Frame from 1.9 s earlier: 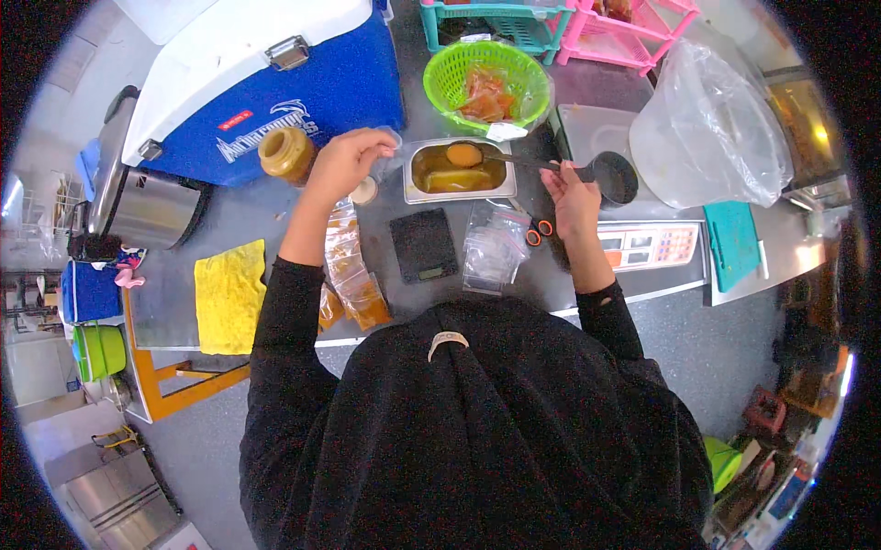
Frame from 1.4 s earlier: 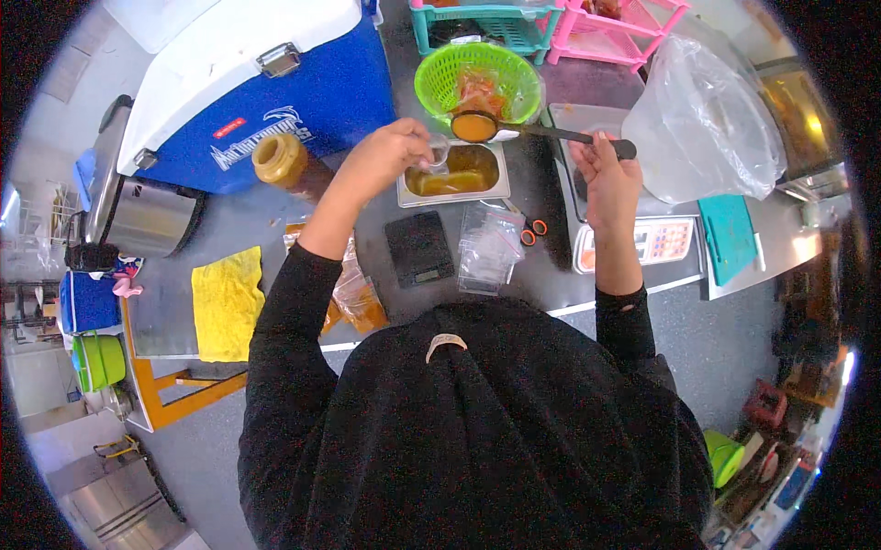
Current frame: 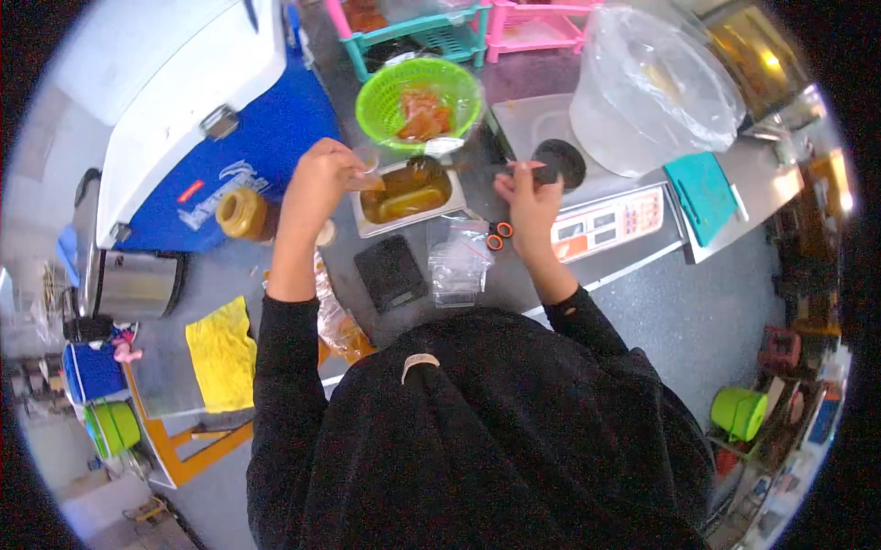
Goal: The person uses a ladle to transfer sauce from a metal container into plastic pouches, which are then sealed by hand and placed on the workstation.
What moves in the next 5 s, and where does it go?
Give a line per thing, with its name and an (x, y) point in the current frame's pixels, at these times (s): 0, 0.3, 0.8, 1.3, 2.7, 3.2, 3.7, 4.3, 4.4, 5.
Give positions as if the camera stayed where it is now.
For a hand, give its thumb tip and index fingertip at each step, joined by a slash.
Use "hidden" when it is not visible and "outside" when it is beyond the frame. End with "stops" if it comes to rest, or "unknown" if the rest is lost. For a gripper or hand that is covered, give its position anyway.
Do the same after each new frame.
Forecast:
black ladle: (479, 164) (462, 191) (452, 195) (443, 198) (456, 216) (456, 205) (440, 190) (459, 202) (460, 198) (468, 206)
rectangular steel sauce container: (407, 194) (407, 194) (407, 194) (406, 194) (417, 201) (417, 200) (419, 199) (423, 197) (427, 198) (443, 199)
small clear plastic pouch: (366, 172) (509, 128) (563, 165) stops
left hand: (351, 165)/(357, 160) (490, 121)/(499, 117) (559, 158)/(562, 152) (345, 192)/(348, 201) (375, 178)/(375, 182) (375, 177)/(375, 181) (378, 175)/(378, 177) (382, 174)/(383, 179) (385, 175)/(385, 179) (405, 185)/(402, 185)
right hand: (524, 160)/(525, 161) (485, 181)/(490, 181) (464, 194)/(476, 178) (460, 191)/(462, 188) (480, 223)/(466, 217) (469, 200)/(463, 198) (463, 196)/(456, 194) (480, 202)/(471, 197) (481, 199)/(474, 194) (496, 196)/(496, 197)

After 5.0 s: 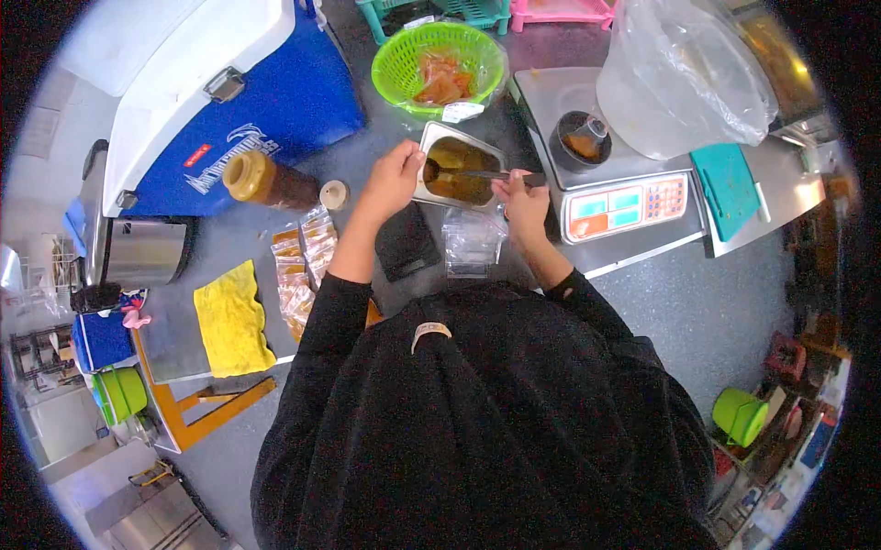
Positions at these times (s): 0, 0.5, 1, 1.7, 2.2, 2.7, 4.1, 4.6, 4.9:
black ladle: (485, 175) (555, 167) (666, 156) (662, 153) (659, 154) (657, 148) (479, 184) (489, 187) (489, 194)
rectangular steel sauce container: (458, 166) (465, 155) (470, 158) (463, 159) (462, 157) (459, 159) (439, 177) (436, 171) (429, 164)
left hand: (418, 150)/(416, 150) (411, 140)/(414, 141) (412, 141)/(417, 148) (405, 143)/(413, 149) (403, 142)/(410, 145) (397, 145)/(404, 149) (379, 140)/(386, 146) (376, 133)/(382, 141) (361, 129)/(369, 137)
right hand: (514, 166)/(514, 167) (610, 176)/(609, 175) (707, 182)/(705, 179) (690, 170)/(694, 169) (687, 172)/(693, 172) (701, 176)/(702, 176) (522, 206)/(515, 199) stops

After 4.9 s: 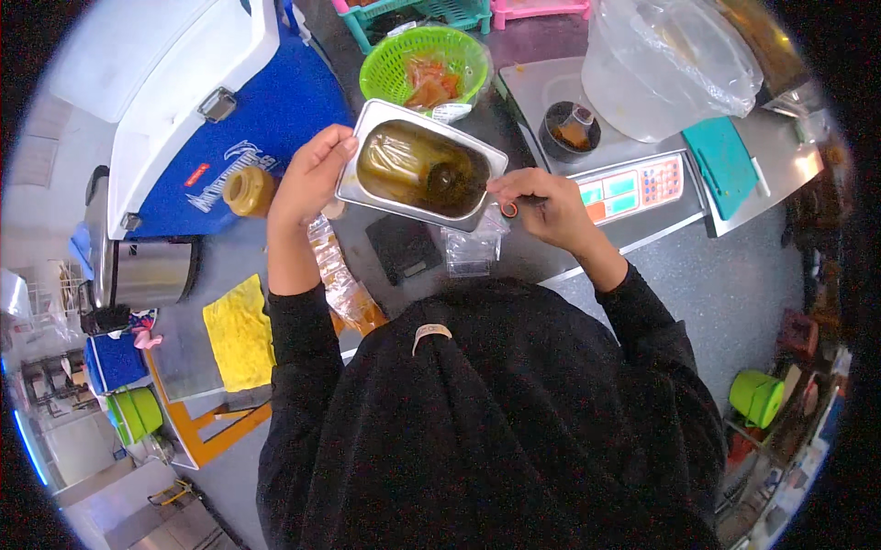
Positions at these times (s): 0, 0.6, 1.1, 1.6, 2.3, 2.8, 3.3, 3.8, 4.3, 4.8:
black ladle: (482, 190) (460, 177) (448, 211) (468, 188) (534, 209) (581, 206) (605, 208) (638, 208) (602, 178) (569, 156)
rectangular steel sauce container: (421, 165) (423, 169) (418, 167) (439, 176) (488, 186) (502, 181) (533, 182) (588, 172) (541, 155) (531, 160)
left hand: (353, 137)/(361, 144) (346, 143)/(356, 147) (339, 143)/(350, 146) (371, 142)/(372, 146) (432, 133)/(435, 140) (440, 129)/(441, 138) (484, 124)/(481, 125) (532, 111)/(529, 117) (488, 104)/(491, 112) (477, 104)/(480, 116)
right hand: (518, 195)/(505, 186) (507, 192)/(492, 182) (503, 249)/(489, 236) (498, 220)/(489, 215) (557, 241)/(552, 231) (595, 220)/(593, 212) (623, 220)/(623, 207) (657, 222)/(655, 219) (627, 189)/(625, 182) (607, 173)/(601, 174)

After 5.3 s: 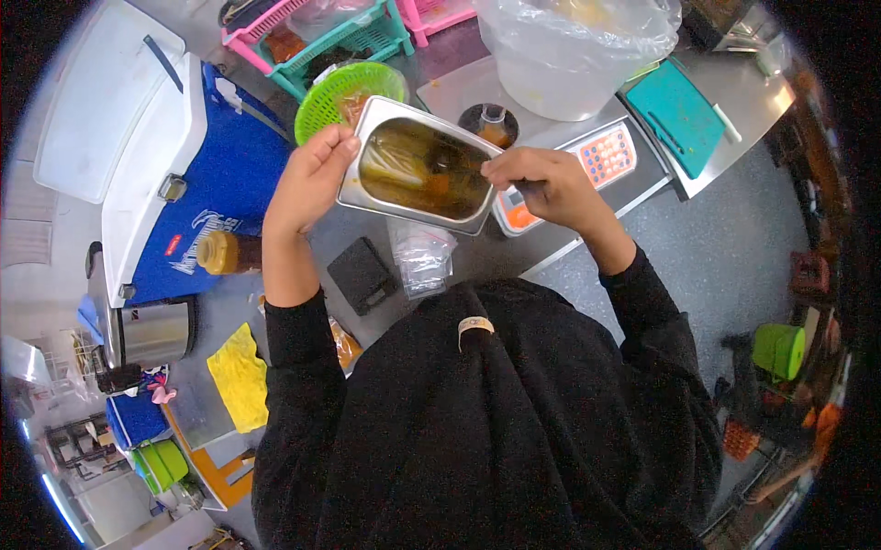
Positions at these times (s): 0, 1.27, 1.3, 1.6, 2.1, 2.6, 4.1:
black ladle: (482, 173) (571, 108) (572, 107) (568, 104) (552, 117) (562, 108) (438, 167)
rectangular steel sauce container: (420, 165) (389, 175) (389, 175) (379, 176) (373, 177) (374, 175) (409, 180)
left hand: (355, 136)/(364, 144) (322, 167)/(331, 174) (321, 168)/(330, 174) (310, 171)/(321, 176) (303, 174)/(313, 179) (303, 172)/(314, 175) (356, 176)/(356, 179)
right hand: (513, 179)/(497, 178) (624, 117)/(620, 112) (622, 114)/(619, 110) (603, 106)/(599, 102) (585, 122)/(578, 114) (596, 111)/(591, 107) (477, 148)/(469, 151)

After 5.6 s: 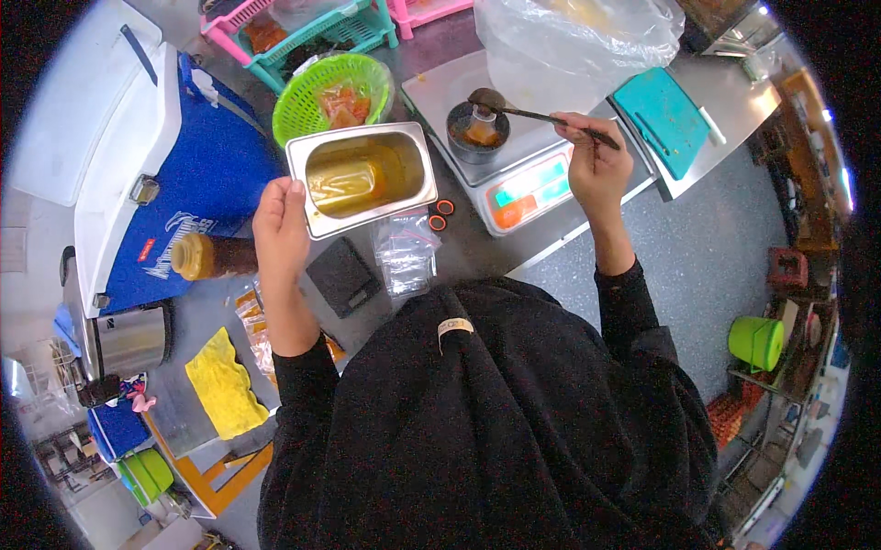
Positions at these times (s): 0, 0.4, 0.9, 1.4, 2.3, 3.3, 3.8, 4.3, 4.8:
black ladle: (544, 118) (543, 117) (447, 176) (423, 210) (418, 174) (543, 121) (541, 121) (495, 150) (418, 200)
rectangular steel sauce container: (362, 176) (361, 175) (380, 185) (383, 210) (381, 186) (339, 183) (340, 182) (359, 190) (379, 203)
left hand: (294, 178)/(305, 184) (293, 177)/(303, 184) (309, 178)/(317, 181) (331, 173)/(339, 177) (308, 184)/(318, 183) (273, 197)/(283, 196) (272, 196)/(282, 196) (283, 191)/(293, 190) (324, 175)/(333, 178)
right hand: (576, 125)/(570, 115) (579, 121)/(574, 114) (504, 180)/(497, 177) (448, 198)/(429, 201) (475, 152)/(462, 156) (576, 128)/(569, 120) (578, 129)/(570, 122) (547, 145)/(544, 135) (437, 186)/(425, 183)

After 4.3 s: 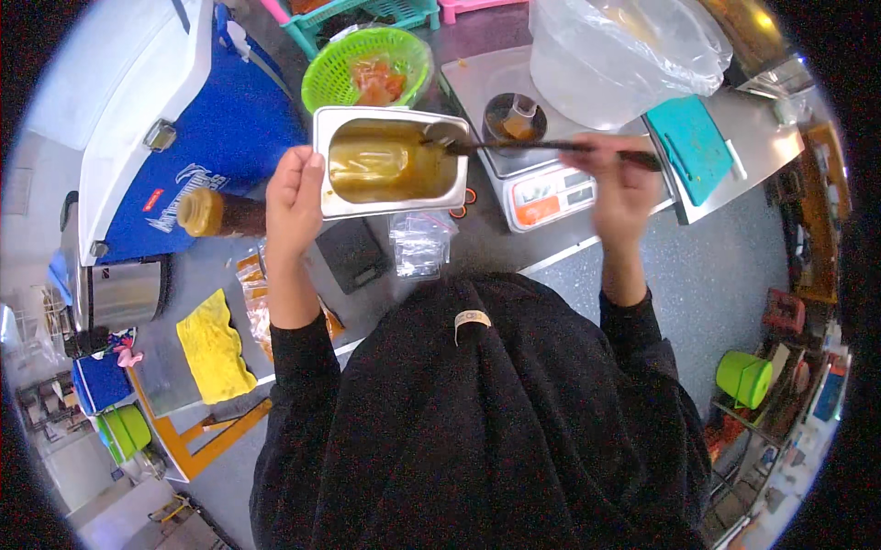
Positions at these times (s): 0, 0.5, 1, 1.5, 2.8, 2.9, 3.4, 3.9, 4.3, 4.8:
black ladle: (540, 144) (453, 182) (447, 151) (487, 139) (501, 131) (561, 114) (593, 122) (588, 125) (588, 123) (468, 163)
rectangular steel sauce container: (391, 162) (411, 178) (416, 164) (406, 166) (383, 164) (374, 159) (369, 157) (372, 156) (372, 153) (408, 168)
left hand: (312, 152)/(322, 152) (359, 141)/(368, 146) (336, 147)/(346, 148) (336, 146)/(344, 146) (318, 158)/(327, 157) (307, 157)/(317, 157) (300, 155)/(311, 153) (303, 153)/(314, 153) (302, 152)/(311, 154) (328, 153)/(339, 154)
right hand: (592, 149)/(591, 139) (474, 170)/(463, 165) (496, 135)/(493, 130) (520, 124)/(516, 120) (570, 130)/(556, 133) (623, 129)/(612, 126) (625, 134)/(622, 126) (620, 139)/(616, 127) (620, 137)/(616, 126) (512, 159)/(503, 151)

